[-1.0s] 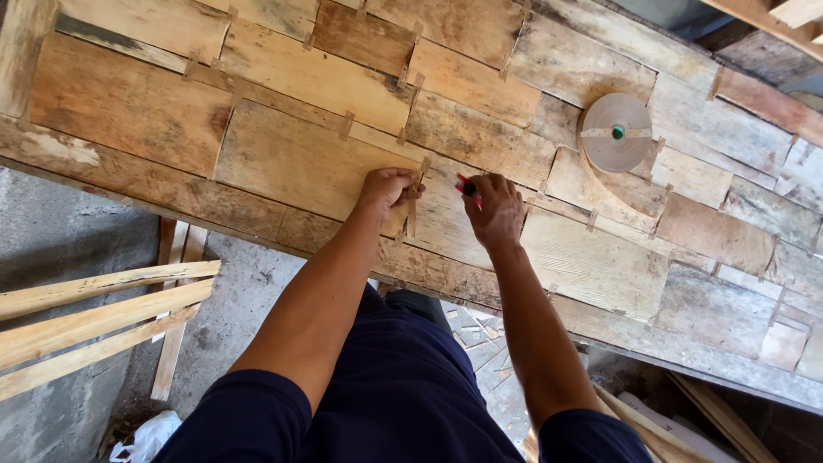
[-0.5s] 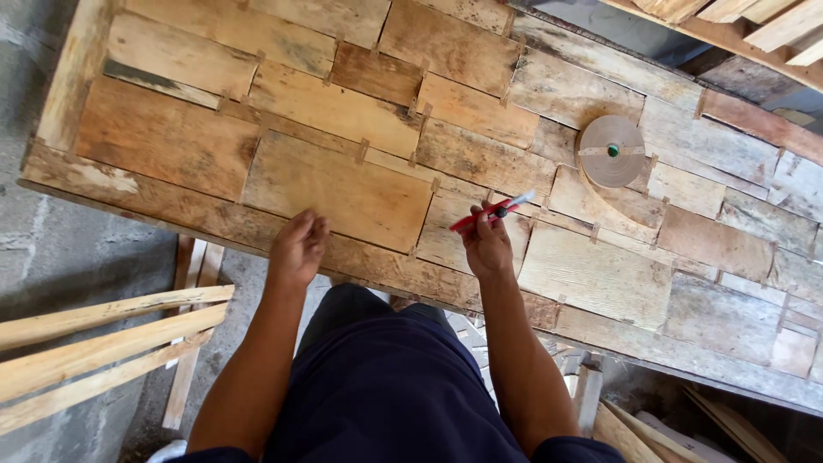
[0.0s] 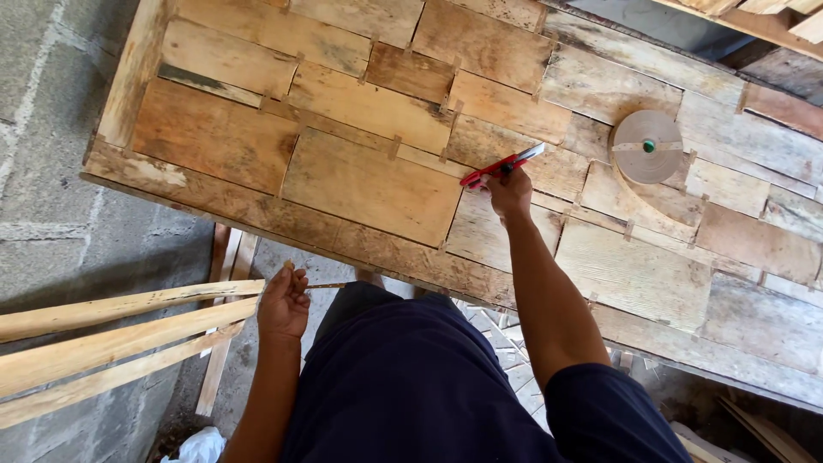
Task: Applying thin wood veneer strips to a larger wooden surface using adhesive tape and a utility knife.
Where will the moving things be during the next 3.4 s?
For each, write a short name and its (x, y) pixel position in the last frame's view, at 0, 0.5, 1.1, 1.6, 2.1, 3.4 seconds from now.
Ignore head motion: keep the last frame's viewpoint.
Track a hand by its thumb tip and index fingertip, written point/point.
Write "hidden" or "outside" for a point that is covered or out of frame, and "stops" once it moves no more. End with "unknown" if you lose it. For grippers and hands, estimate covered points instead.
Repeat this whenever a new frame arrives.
red utility knife: (503, 166) (506, 163) (510, 159) (509, 169) (510, 177) (511, 183)
left hand: (284, 271)/(288, 267) (280, 279)/(285, 273) (282, 288)/(286, 282) (281, 287)/(286, 281) (289, 260)/(296, 257) (281, 228)/(286, 226)

